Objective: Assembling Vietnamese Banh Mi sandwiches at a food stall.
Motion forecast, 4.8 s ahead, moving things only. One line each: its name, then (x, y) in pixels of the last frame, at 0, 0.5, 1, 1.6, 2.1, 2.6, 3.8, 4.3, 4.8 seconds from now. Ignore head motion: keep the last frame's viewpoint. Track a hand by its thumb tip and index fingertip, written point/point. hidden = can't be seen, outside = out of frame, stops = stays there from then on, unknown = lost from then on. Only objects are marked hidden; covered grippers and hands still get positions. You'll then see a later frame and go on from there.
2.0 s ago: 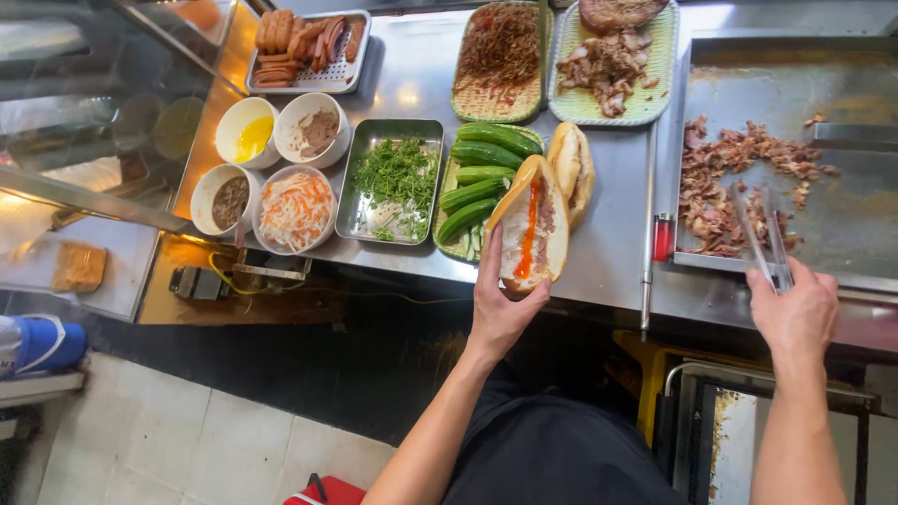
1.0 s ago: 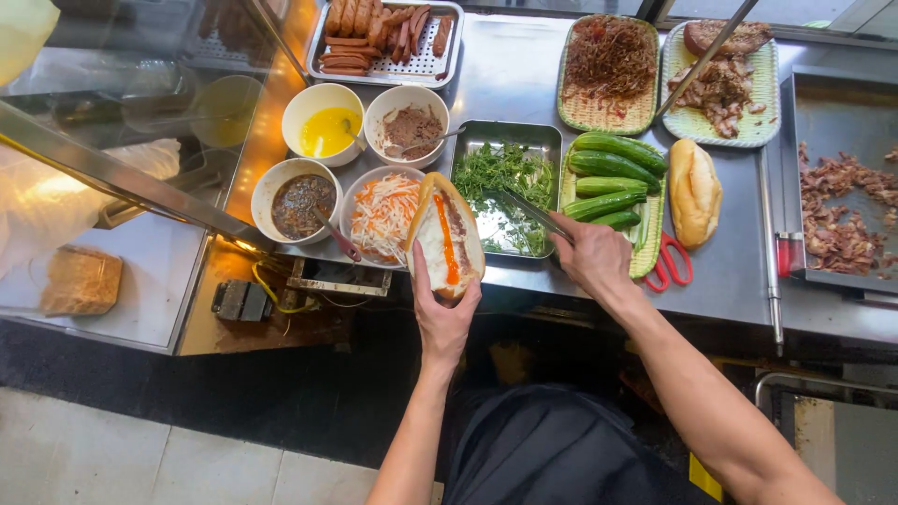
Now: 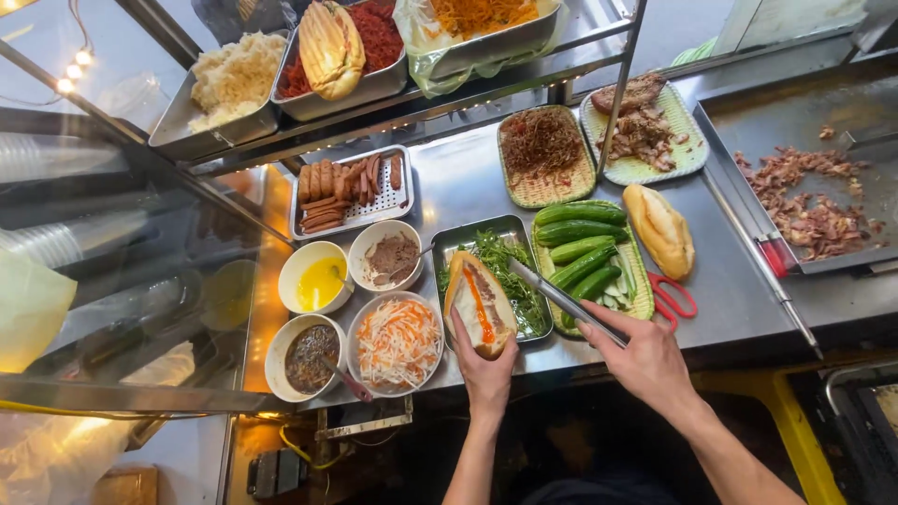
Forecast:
split baguette: (478, 304) (484, 291) (490, 304) (485, 303) (531, 298) (556, 290) (594, 263) (608, 264) (724, 269)
metal tongs: (568, 302) (550, 328) (539, 331) (666, 315) (664, 309) (677, 315) (708, 311) (729, 308) (879, 288)
bunch of green herbs: hidden (485, 269) (496, 323) (491, 306) (535, 304) (560, 296) (597, 268) (609, 268) (731, 252)
cucumber slice: hidden hidden hidden hidden hidden hidden (655, 270) (659, 256) (726, 272)
left hand: (513, 335)/(449, 305) (526, 325)/(457, 295) (531, 351)/(460, 314) (521, 346)/(452, 308) (559, 347)/(499, 298) (580, 339)/(525, 292) (617, 315)/(563, 262) (626, 317)/(574, 263) (732, 319)/(692, 262)
right hand: (583, 328)/(587, 301) (578, 359)/(581, 328) (565, 358)/(567, 326) (680, 344)/(697, 316) (681, 334)/(688, 314) (689, 342)/(699, 323) (716, 341)/(718, 322) (741, 347)/(736, 326) (847, 334)/(869, 323)

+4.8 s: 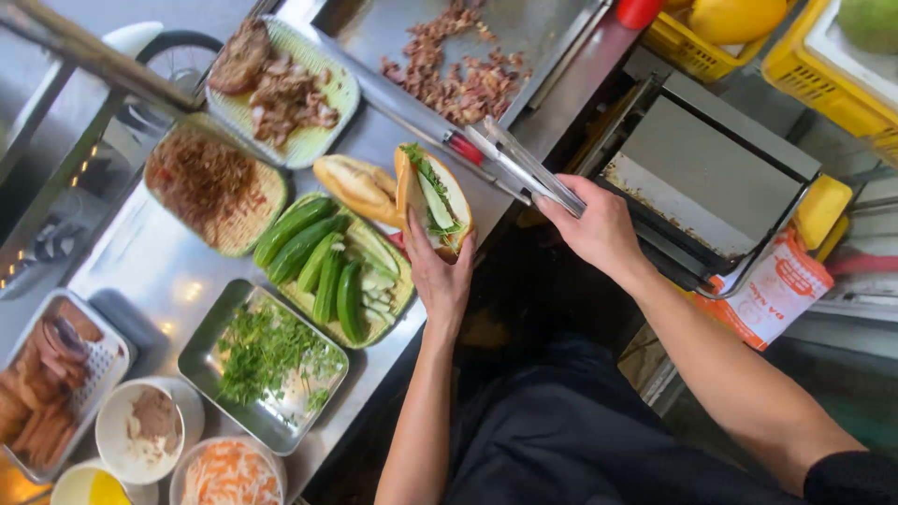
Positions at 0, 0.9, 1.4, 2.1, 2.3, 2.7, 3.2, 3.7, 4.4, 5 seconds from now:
split baguette: (434, 199) (584, 120) (507, 138) (443, 343) outside outside outside outside outside outside
metal tongs: (526, 166) (630, 47) (535, 65) (414, 196) (338, 355) outside outside outside outside outside
bunch of green herbs: (428, 180) (584, 113) (511, 132) (456, 353) outside outside outside outside outside outside
cucumber slice: (436, 201) (587, 123) (522, 148) (451, 342) outside outside outside outside outside outside
left hand: (470, 236)/(407, 209) (713, 184)/(723, 157) (543, 172)/(496, 132) (500, 344)/(426, 342) outside outside outside outside outside outside
right hand: (538, 206)/(551, 178) (693, 187)/(683, 184) (554, 103)/(563, 75) (452, 197)/(441, 176) (377, 336)/(366, 311) outside outside outside outside outside

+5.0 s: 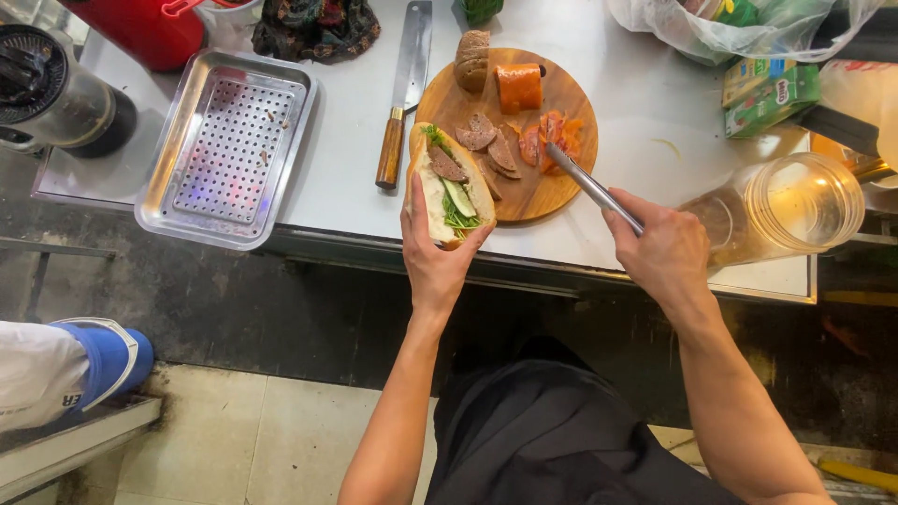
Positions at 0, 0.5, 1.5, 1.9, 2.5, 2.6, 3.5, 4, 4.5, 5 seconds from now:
split baguette: (449, 182) (446, 181) (790, 247) outside outside outside outside outside outside outside
metal tongs: (593, 187) (560, 170) outside outside outside outside outside outside outside outside
bunch of green herbs: (457, 210) (456, 208) (778, 324) outside hidden hidden hidden hidden hidden hidden
brown pork roll slice: (446, 164) (439, 161) (819, 189) outside outside outside hidden hidden hidden hidden
orange-edged pork slice: (553, 149) (457, 182) (809, 258) outside outside outside outside hidden hidden hidden
brown pork roll slice: hidden (509, 139) (748, 279) outside outside outside outside hidden hidden hidden
left hand: (492, 227)/(412, 169) (490, 221)/(405, 169) (798, 352)/(730, 203) outside outside outside outside outside outside outside
right hand: (610, 214)/(617, 190) (578, 207)/(588, 169) outside outside outside outside outside outside outside outside

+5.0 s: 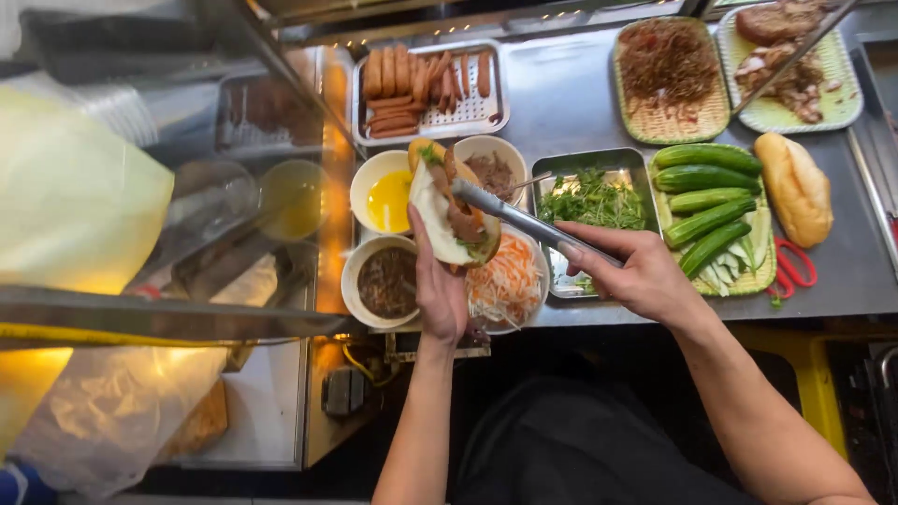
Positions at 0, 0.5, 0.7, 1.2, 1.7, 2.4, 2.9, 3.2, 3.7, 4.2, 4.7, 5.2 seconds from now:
split baguette: (453, 205) (453, 228) (412, 258) (414, 305) (455, 299) (465, 314) (448, 306) (433, 314) (399, 373) (398, 368) (396, 320) (396, 314)
metal tongs: (533, 224) (530, 244) (587, 250) (599, 318) (565, 321) (518, 330) (533, 315) (633, 250) (625, 250) stops
ladle with reddish-brown handle: (486, 310) (486, 310) (486, 310) hidden hidden hidden hidden hidden (428, 316) (417, 278) (470, 261) (487, 305)
orange-edged pork slice: hidden hidden (433, 252) (430, 325) hidden hidden hidden hidden hidden hidden hidden hidden
sausage strip: (460, 213) (456, 232) (417, 265) (408, 332) (443, 341) (440, 355) (438, 367) (418, 362) hidden hidden hidden hidden
clump of pickled carrot and daikon: hidden hidden hidden hidden (442, 304) (455, 368) (443, 353) (427, 356) (390, 419) (382, 409) (381, 354) (383, 367)
left hand: (420, 244)/(410, 201) (423, 277)/(415, 231) (391, 328)/(379, 276) (382, 398)/(369, 336) (423, 387)/(406, 327) (412, 440)/(409, 352) (395, 439)/(395, 346) (368, 445)/(377, 354) (344, 492)/(343, 414) (417, 465)/(341, 414) (413, 402)/(343, 356) (402, 413)/(318, 359)
right hand: (567, 255)/(554, 226) (573, 272)/(564, 233) (628, 275)/(617, 233) (627, 359)/(616, 327) (595, 403)/(600, 356) (549, 412)/(543, 371) (568, 408)/(569, 357) (642, 294)/(663, 273) (452, 334)/(452, 304) (444, 279)/(439, 261) (531, 261)/(520, 245) (577, 317)/(567, 308)

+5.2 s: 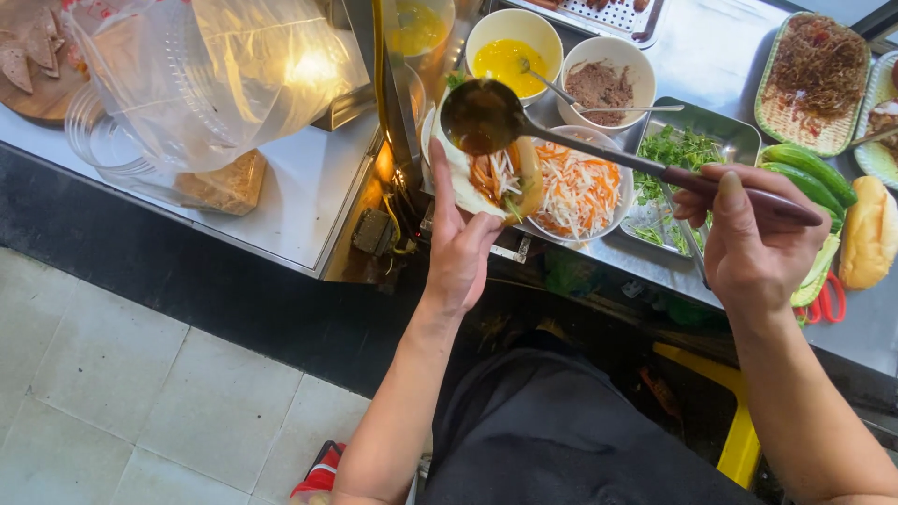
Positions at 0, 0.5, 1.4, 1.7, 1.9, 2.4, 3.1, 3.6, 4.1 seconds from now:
split baguette: (488, 161) (476, 164) (648, 245) (816, 286) (882, 316) (891, 282) (875, 278) stops
split baguette: (869, 231) (869, 231) (869, 231) (869, 231) (869, 231) (889, 235) outside (686, 297) (552, 297)
metal tongs: (689, 236) (689, 236) (689, 236) (689, 236) (689, 236) (689, 236) (689, 236) (689, 236) (697, 217)
ladle with reddish-brown handle: (624, 160) (619, 190) (510, 185) stops
clump of pickled carrot and daikon: (497, 173) (477, 173) (670, 255) hidden hidden hidden hidden hidden hidden
left hand: (494, 221)/(434, 139) (475, 228)/(421, 150) (644, 286)/(617, 222) outside/(852, 280) outside outside/(885, 215) outside (720, 361)/(694, 299) (571, 353)/(534, 293)
right hand: (734, 183)/(719, 178) (706, 246)/(709, 233) (649, 325)/(693, 247) (780, 350)/(873, 310) (895, 350)/outside outside (896, 329)/outside (735, 318)/(737, 251) (702, 244)/(717, 240)

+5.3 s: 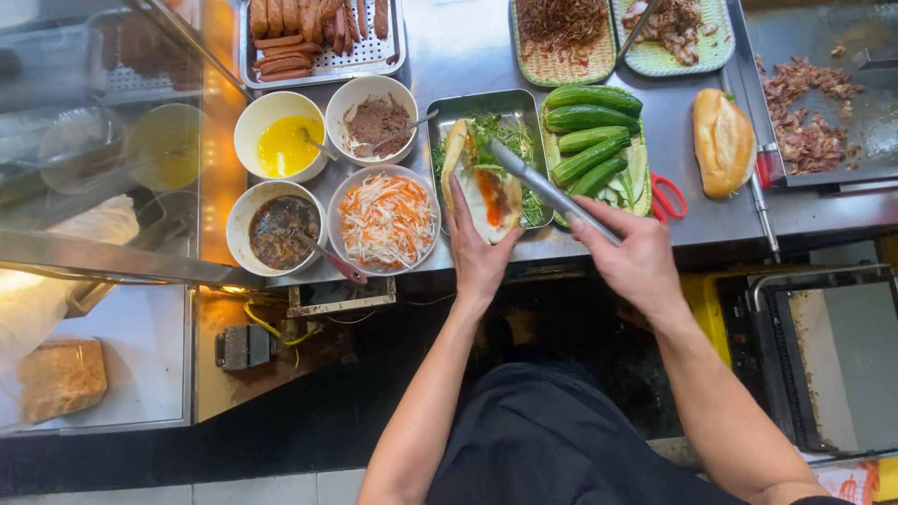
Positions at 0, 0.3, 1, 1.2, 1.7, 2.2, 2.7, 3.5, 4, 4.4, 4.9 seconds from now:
split baguette: (481, 182) (472, 180) (440, 195) (436, 200) (458, 202) (506, 197) (517, 202) (572, 187) (584, 179) (584, 179) (525, 173)
metal tongs: (551, 191) (526, 222) (559, 228) (536, 218) (580, 220) (551, 217) (625, 214) (709, 197) (701, 206) (709, 200) (635, 187)
bunch of green herbs: (485, 140) (463, 163) (437, 197) (434, 200) (456, 200) (504, 198) (522, 196) (580, 181) (591, 171) (591, 171) (538, 170)
cucumber slice: hidden hidden hidden hidden hidden hidden hidden (676, 141) (649, 168) (669, 146) (525, 178)
left hand: (523, 231)/(447, 177) (515, 231)/(430, 179) (481, 243)/(398, 197) (478, 244)/(393, 201) (495, 244)/(424, 198) (542, 250)/(470, 195) (551, 250)/(477, 195) (601, 235)/(543, 175) (616, 225)/(556, 165) (616, 224)/(557, 166) (581, 218)/(489, 182)
right hand: (574, 221)/(579, 194) (544, 257)/(555, 224) (566, 260)/(582, 228) (554, 246)/(562, 220) (604, 241)/(608, 216) (580, 256)/(588, 218) (640, 253)/(654, 222) (719, 219)/(728, 207) (715, 229)/(726, 215) (724, 223)/(734, 208) (670, 230)/(667, 200)

